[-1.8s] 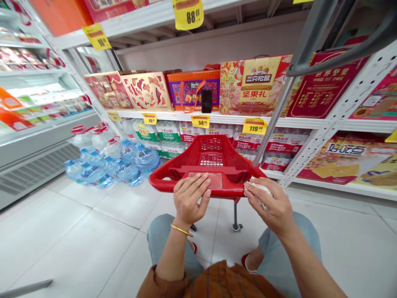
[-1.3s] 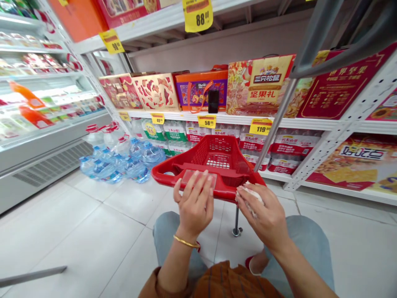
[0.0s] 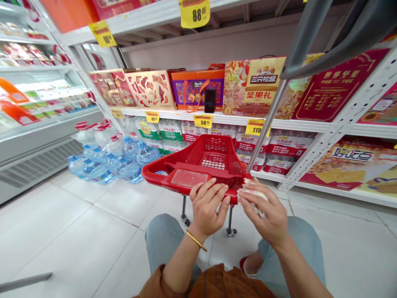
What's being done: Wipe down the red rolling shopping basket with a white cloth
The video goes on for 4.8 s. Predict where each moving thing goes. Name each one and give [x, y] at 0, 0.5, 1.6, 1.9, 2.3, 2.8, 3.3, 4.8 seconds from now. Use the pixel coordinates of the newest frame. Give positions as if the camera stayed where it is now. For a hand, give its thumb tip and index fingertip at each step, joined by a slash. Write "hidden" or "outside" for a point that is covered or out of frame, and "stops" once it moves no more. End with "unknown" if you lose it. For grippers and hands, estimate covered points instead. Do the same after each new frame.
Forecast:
red rolling shopping basket: [207, 165] [206, 163] [208, 165] [208, 165] [209, 166] [210, 169] [214, 169] [217, 167]
white cloth: [253, 196] [252, 195] [251, 196] [254, 188] [249, 188] [244, 196] [237, 203] [241, 203]
left hand: [226, 197]/[230, 188] [226, 196]/[229, 187] [224, 196]/[228, 188] [221, 197]/[226, 190] [215, 198]/[220, 191] [203, 198]/[209, 195] [225, 216]/[228, 197] [252, 221]/[243, 195]
right hand: [244, 198]/[240, 192] [242, 198]/[239, 192] [241, 198]/[237, 194] [251, 186]/[246, 186] [249, 187]/[242, 186] [240, 198]/[235, 195] [235, 212]/[229, 201] [282, 225]/[249, 183]

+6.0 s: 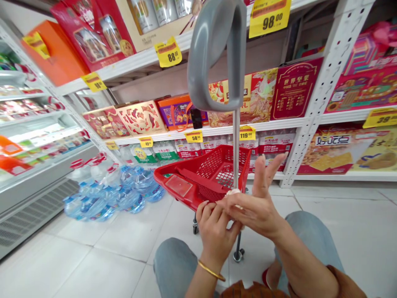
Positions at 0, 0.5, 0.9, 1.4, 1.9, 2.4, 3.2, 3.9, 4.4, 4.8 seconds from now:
red rolling shopping basket: [211, 176] [211, 177] [214, 178] [219, 176] [228, 171] [230, 168] [270, 166] [268, 164] [265, 167] [248, 169]
white cloth: hidden hidden hidden [232, 203] [253, 166] [231, 159] [246, 144] [231, 165] [241, 183] [233, 188]
left hand: [240, 214]/[234, 212] [240, 215]/[234, 207] [241, 215]/[235, 205] [226, 218]/[223, 199] [228, 207]/[230, 191] [234, 209]/[240, 202] [244, 180]/[238, 138] [245, 181]/[238, 131] [246, 186]/[241, 139] [244, 207]/[233, 170]

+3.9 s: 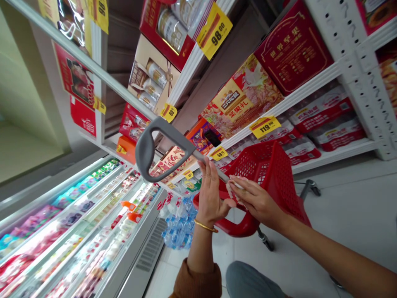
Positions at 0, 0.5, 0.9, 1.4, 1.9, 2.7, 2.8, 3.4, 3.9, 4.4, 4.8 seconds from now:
red rolling shopping basket: [254, 182] [256, 184] [256, 183] [252, 182] [248, 181] [239, 193] [238, 194] [229, 196] [226, 200] [226, 200] [227, 203]
white cloth: [233, 188] [257, 199] [256, 204] [256, 192] [254, 194] [242, 213] [246, 210] [240, 210] [240, 212] [244, 215] [247, 216]
left hand: [236, 208]/[212, 164] [243, 211]/[219, 168] [267, 229]/[239, 191] [279, 235]/[244, 192] [273, 229]/[251, 192] [239, 236]/[238, 217] [239, 236]/[238, 218] [239, 237]/[238, 220] [238, 238]/[237, 219] [231, 235]/[235, 221] [229, 238]/[231, 224]
right hand: [240, 196]/[229, 185] [262, 209]/[250, 196] [260, 225]/[248, 213] [258, 207]/[249, 192] [254, 204]/[248, 199] [245, 224]/[238, 216] [248, 219]/[240, 212] [237, 202]/[237, 207] [233, 209]/[234, 210] [242, 215]/[236, 214] [244, 214]/[240, 214]

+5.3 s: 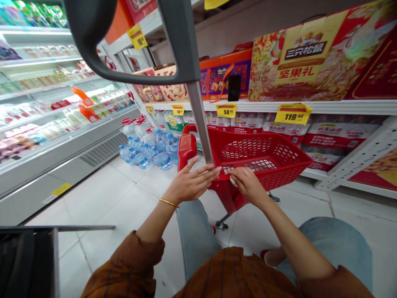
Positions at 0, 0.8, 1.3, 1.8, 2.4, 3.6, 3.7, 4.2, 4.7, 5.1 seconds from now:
red rolling shopping basket: [239, 160] [247, 161] [249, 162] [251, 160] [253, 160] [252, 160] [252, 160] [251, 160] [254, 158] [257, 157]
white cloth: [232, 177] [232, 178] [250, 176] [243, 176] [246, 175] [256, 172] [255, 170] [251, 172] [251, 177] [247, 171]
left hand: [208, 184]/[220, 175] [224, 181]/[231, 169] [224, 182]/[234, 171] [224, 183]/[235, 172] [240, 184]/[248, 171] [237, 183]/[245, 173] stops
right hand: [233, 178]/[226, 173] [234, 180]/[229, 170] [251, 179]/[246, 170] [243, 181]/[240, 171] [247, 181]/[243, 169] [257, 167]/[254, 171] [256, 167]/[251, 168] [251, 175]/[247, 167] [247, 187]/[247, 172] [243, 181]/[241, 171]

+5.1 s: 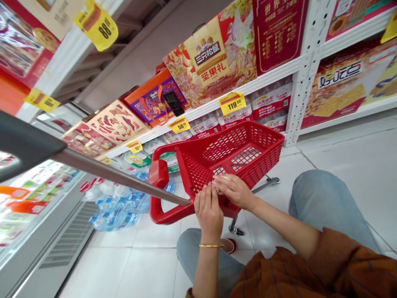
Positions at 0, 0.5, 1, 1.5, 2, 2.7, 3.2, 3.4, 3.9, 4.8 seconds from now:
red rolling shopping basket: [218, 162] [219, 162] [218, 162] [220, 163] [218, 164] [215, 165] [216, 167] [216, 167] [214, 167] [208, 171]
white cloth: [218, 180] [225, 180] [216, 181] [220, 179] [227, 176] [234, 172] [231, 174] [225, 177] [236, 172] [241, 170]
left hand: [213, 199]/[216, 184] [210, 198]/[215, 183] [206, 197]/[211, 184] [202, 196]/[209, 185] [215, 190]/[215, 178] [221, 187]/[223, 174] [222, 187]/[224, 175] [223, 187]/[224, 177] [224, 186]/[222, 176] [221, 188]/[221, 181]
right hand: [222, 191]/[212, 185] [230, 183]/[220, 178] [221, 188]/[211, 182] [223, 182]/[214, 178] [228, 179]/[222, 172] [237, 175]/[229, 170] [233, 177]/[227, 169] [229, 181]/[220, 174] [241, 174]/[232, 169] [243, 173]/[233, 169]

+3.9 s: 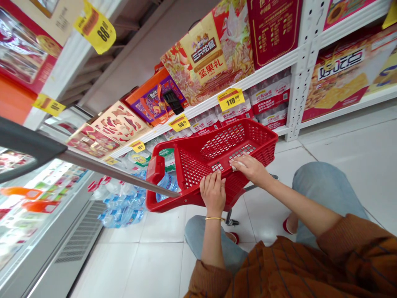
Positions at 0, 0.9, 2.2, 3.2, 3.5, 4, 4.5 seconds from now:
red rolling shopping basket: [213, 161] [207, 166] [200, 170] [199, 170] stops
white cloth: [234, 166] [239, 164] [247, 160] [243, 166] [246, 162] [238, 167] [251, 158]
left hand: [223, 180]/[221, 170] [220, 181]/[220, 174] [235, 177]/[232, 167] stops
right hand: [239, 167]/[231, 163] [242, 167]/[232, 163] [252, 162]/[243, 158] [245, 168]/[234, 164] [250, 164]/[240, 157] [242, 169]/[232, 164] [254, 160]/[246, 154]

